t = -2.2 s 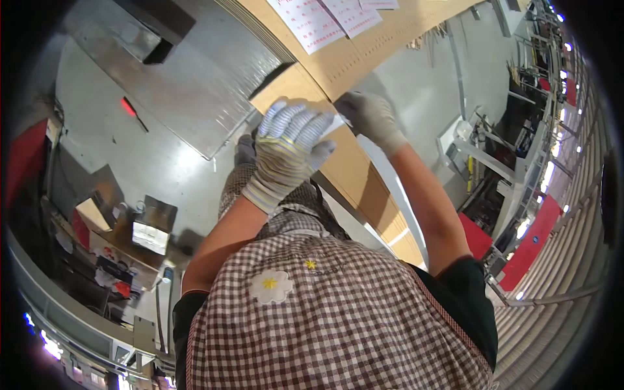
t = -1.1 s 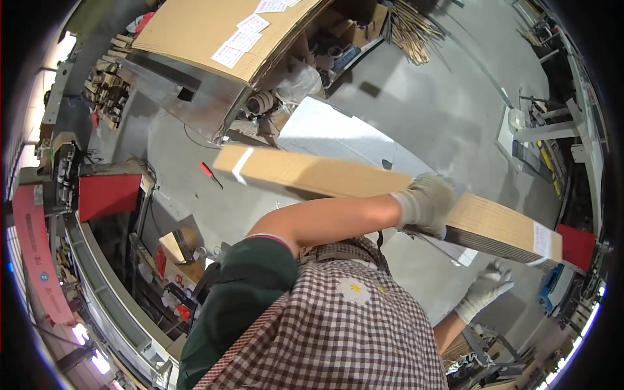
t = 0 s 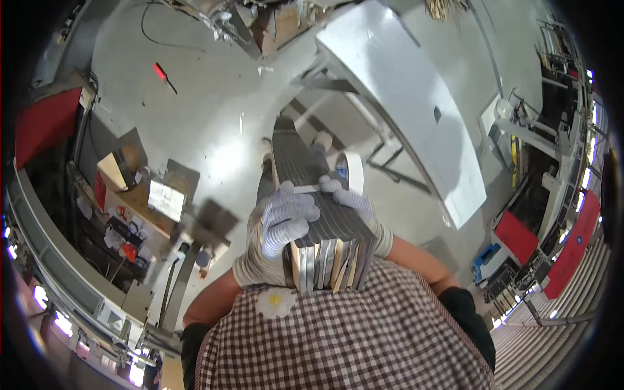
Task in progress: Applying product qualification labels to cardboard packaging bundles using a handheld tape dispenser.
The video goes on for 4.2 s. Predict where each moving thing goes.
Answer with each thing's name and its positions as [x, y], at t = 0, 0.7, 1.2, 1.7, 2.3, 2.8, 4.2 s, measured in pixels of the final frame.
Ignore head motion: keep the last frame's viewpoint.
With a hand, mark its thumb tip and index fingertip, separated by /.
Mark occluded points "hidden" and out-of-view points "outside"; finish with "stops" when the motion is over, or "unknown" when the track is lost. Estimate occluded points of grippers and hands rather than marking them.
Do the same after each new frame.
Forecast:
long brown cardboard bundle: [297, 171] [470, 182] [429, 138] outside hidden outside outside
white tape roll: [350, 173] hidden hidden hidden [458, 169] [466, 168] [447, 87]
white label with red print: outside outside outside outside outside outside [423, 70]
left hand: [313, 246]/[301, 206] [315, 131]/[369, 129] [154, 40]/[134, 47] [210, 27]/[177, 12] outside outside [420, 64]/[399, 47]
right hand: [324, 179]/[315, 174] [555, 308]/[559, 275] [530, 301]/[536, 279] [479, 224]/[482, 197] [450, 169]/[449, 166] [456, 161]/[450, 166] [440, 99]/[429, 89]

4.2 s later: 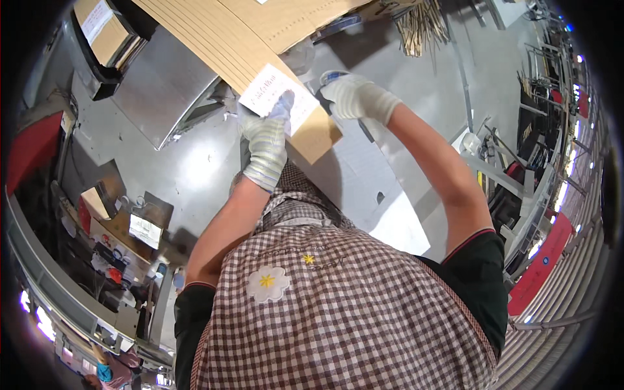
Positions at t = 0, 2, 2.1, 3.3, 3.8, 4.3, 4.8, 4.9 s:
long brown cardboard bundle: [234, 54] [198, 73] [196, 76] [238, 117] [238, 117] [221, 144] [252, 105] [255, 103]
white tape roll: [334, 82] [273, 137] [265, 137] [265, 97] [311, 89] [290, 108] [268, 128] [271, 125]
white label with red print: [276, 97] [228, 103] [228, 105] [336, 236] hidden hidden hidden hidden
left hand: [276, 88]/[255, 79] [268, 135]/[264, 116] [270, 130]/[266, 110] [232, 124]/[192, 111] [242, 128]/[233, 120] [238, 92]/[237, 80] [264, 126]/[254, 103] [280, 128]/[274, 101]
right hand: [330, 100]/[316, 95] [268, 166]/[267, 128] [269, 171]/[263, 135] [292, 116]/[255, 103] [289, 113]/[298, 97] [225, 176]/[223, 152] [265, 138]/[275, 85] [270, 155]/[256, 123]

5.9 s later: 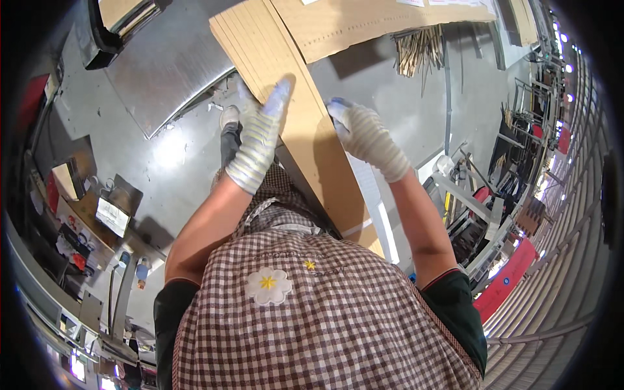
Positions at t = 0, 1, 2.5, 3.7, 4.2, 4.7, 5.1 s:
long brown cardboard bundle: [317, 151] [248, 190] [361, 177] [319, 213] [309, 204] [340, 159] outside
white tape roll: [340, 111] [323, 94] [373, 101] [354, 192] [340, 185] [355, 174] [369, 164]
left hand: [286, 83]/[275, 71] [251, 96]/[248, 77] [343, 170]/[364, 135] [314, 255]/[303, 212] [310, 272]/[304, 230] [335, 228]/[334, 205] [185, 1]/outside
right hand: [336, 118]/[327, 108] [236, 183]/[245, 157] [375, 100]/[381, 77] [321, 241]/[324, 186] [324, 201]/[305, 190] [577, 229]/[566, 183] [549, 292]/[559, 277]

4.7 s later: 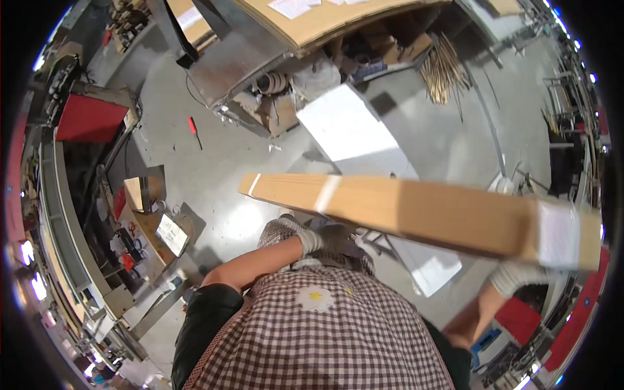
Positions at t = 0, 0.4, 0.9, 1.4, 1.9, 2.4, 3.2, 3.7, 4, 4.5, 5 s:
long brown cardboard bundle: [375, 202] [345, 62] [259, 4] [237, 60] stops
long brown cardboard bundle: hidden hidden [313, 12] [313, 12] [287, 4] [354, 52] [346, 81] [364, 95] [364, 95] [306, 122] [317, 114]
white tape roll: [386, 217] [397, 210] [412, 200] [439, 209] [442, 196] [435, 180] [410, 135] [393, 171] [408, 147] [361, 140] [347, 178]
white label with red print: [558, 234] [569, 338] [281, 62] [216, 1] [216, 1] [216, 1] [216, 1] [216, 1] hidden hidden hidden
white label with red print: [291, 7] [291, 7] [291, 7] [291, 7] [302, 37] [361, 79] [360, 117] [373, 135] [373, 135] [326, 155] [333, 144]
left hand: [364, 256]/[366, 240] [293, 80]/[337, 76] [276, 98]/[317, 95] [308, 45]/[306, 25] [358, 46]/[364, 25] [374, 84]/[352, 76] [368, 132]/[335, 102] [348, 177]/[343, 179] [335, 154]/[333, 152] [327, 127]/[339, 119] [340, 173]/[336, 160]
right hand: [565, 264]/[561, 227] [534, 318]/[549, 309] [413, 194]/[413, 175] [423, 210]/[423, 203] [432, 195]/[428, 193] [424, 133]/[400, 119] [404, 155]/[416, 116] [389, 185]/[380, 164] [392, 149]/[399, 145] [324, 189]/[336, 176] [348, 178]/[363, 152]

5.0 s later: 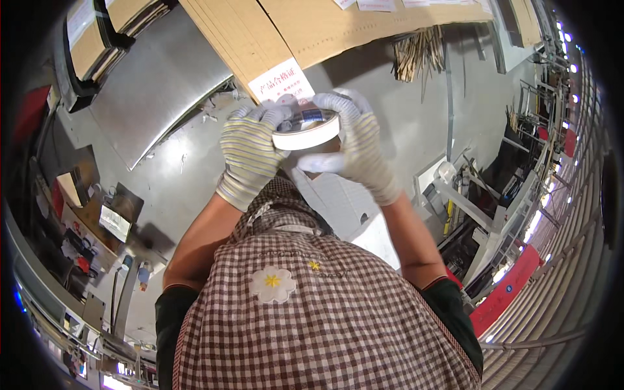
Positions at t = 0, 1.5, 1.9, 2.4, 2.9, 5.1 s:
long brown cardboard bundle: [253, 49] [300, 107] [249, 131] [297, 93] [324, 117] [352, 164]
white tape roll: [306, 129] [357, 100] [338, 111] [313, 131] [359, 98] [298, 154]
left hand: [296, 124]/[289, 108] [272, 124]/[272, 116] [280, 98]/[280, 83] [311, 139]/[302, 120] [336, 136]/[347, 110] [289, 132]/[286, 133]
right hand: [306, 130]/[324, 91] [338, 117]/[350, 107] [256, 185]/[273, 154] [303, 141]/[328, 100] [351, 101]/[348, 98] [304, 132]/[338, 93]

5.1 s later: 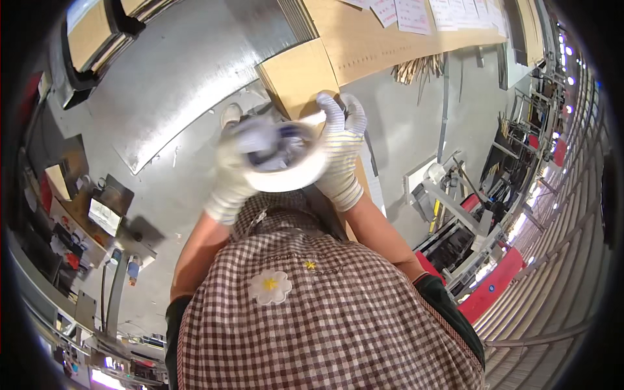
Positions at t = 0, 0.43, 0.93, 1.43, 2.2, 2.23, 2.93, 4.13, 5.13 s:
long brown cardboard bundle: [336, 166] [338, 184] [328, 170] [217, 175] hidden hidden hidden hidden hidden
long brown cardboard bundle: hidden hidden hidden outside outside outside outside [281, 39] [282, 48]
white tape roll: [285, 158] [351, 118] [340, 128] [372, 253] [415, 173] [402, 187] [362, 107] [365, 107] [308, 134]
white label with red print: hidden outside outside outside outside outside [228, 33] [305, 78] [303, 84]
left hand: [276, 137]/[274, 138] [318, 133]/[307, 102] [278, 97]/[271, 87] [94, 80]/[118, 60] outside outside [238, 31]/[222, 35] [276, 124]/[273, 126] [307, 134]/[304, 129]
right hand: [290, 136]/[323, 97] [328, 140]/[330, 125] [341, 141]/[332, 132] [360, 281]/[356, 243] [385, 173]/[389, 166] [390, 182]/[392, 178] [372, 104]/[368, 93] [359, 122]/[349, 106] [294, 134]/[329, 89]

